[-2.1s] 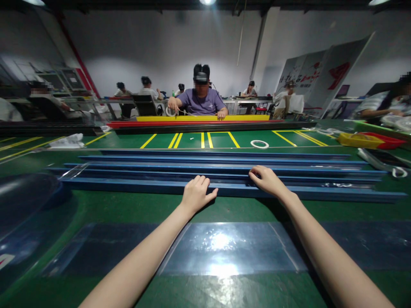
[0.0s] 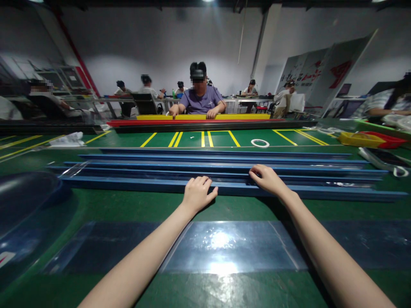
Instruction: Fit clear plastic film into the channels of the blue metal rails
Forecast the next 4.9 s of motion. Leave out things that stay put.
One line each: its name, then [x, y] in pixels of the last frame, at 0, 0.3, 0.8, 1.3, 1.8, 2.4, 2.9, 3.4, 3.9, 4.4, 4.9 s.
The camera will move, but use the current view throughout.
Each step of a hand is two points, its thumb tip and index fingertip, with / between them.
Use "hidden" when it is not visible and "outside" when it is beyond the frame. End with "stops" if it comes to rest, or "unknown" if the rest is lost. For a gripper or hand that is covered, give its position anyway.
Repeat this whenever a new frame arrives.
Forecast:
right hand: [251, 173]/[251, 178] [250, 173]/[251, 177] [251, 173]/[251, 177] [251, 173]/[250, 177] [251, 173]/[251, 177] [243, 176]/[248, 178] [225, 182]/[227, 176] [219, 180]/[228, 176] [220, 179]/[228, 178] [230, 170]/[228, 175] [234, 181]/[235, 177]

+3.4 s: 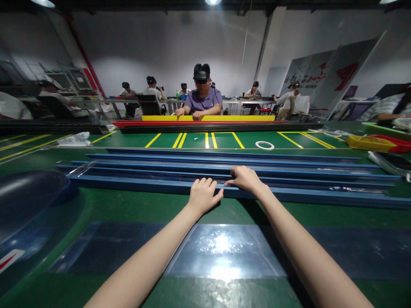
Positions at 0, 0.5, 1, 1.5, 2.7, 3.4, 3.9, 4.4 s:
right hand: [224, 183]/[232, 179] [225, 182]/[233, 180] [236, 172]/[233, 178] [239, 184]/[240, 179] stops

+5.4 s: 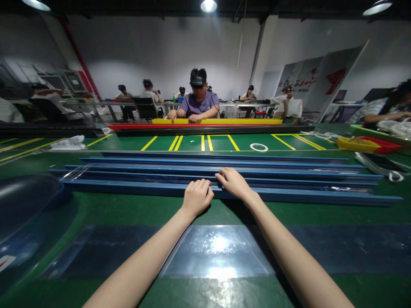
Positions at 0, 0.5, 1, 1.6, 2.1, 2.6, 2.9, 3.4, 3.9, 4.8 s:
right hand: [217, 174]/[220, 179] [219, 174]/[221, 179] [228, 172]/[233, 181] [242, 172]/[244, 181] [242, 172]/[242, 180] [235, 183]/[242, 181] [235, 183]/[243, 181] [235, 182]/[242, 181] [232, 176]/[235, 179] [223, 175]/[225, 180]

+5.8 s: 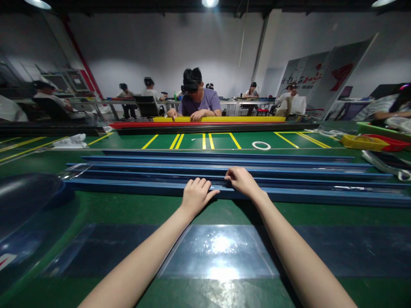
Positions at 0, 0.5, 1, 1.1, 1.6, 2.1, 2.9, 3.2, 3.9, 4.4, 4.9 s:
right hand: [227, 177]/[226, 179] [246, 179]/[242, 181] [249, 179]/[249, 181] [249, 180]/[248, 181] [249, 179]/[248, 182] [249, 179]/[249, 182] [248, 179]/[248, 182] [248, 179]/[248, 182] [243, 180]/[246, 181] [223, 183]/[225, 178] [220, 182]/[227, 179]

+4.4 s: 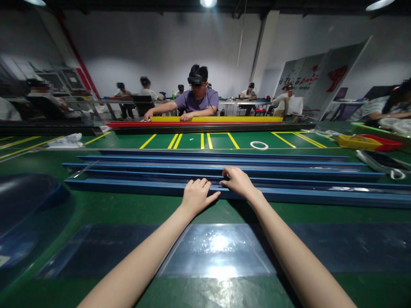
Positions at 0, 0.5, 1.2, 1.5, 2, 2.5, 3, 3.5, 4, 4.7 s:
right hand: [221, 182]/[223, 178] [218, 181]/[225, 179] [221, 179]/[225, 179] [220, 173]/[226, 180] [218, 185]/[225, 178] stops

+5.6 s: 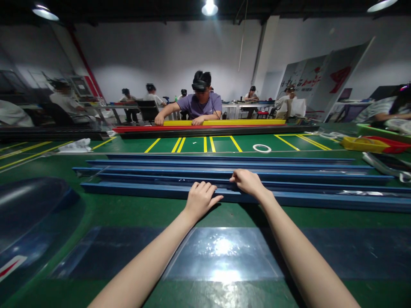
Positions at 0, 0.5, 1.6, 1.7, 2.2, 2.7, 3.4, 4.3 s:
right hand: [232, 179]/[233, 181] [242, 180]/[245, 183] stops

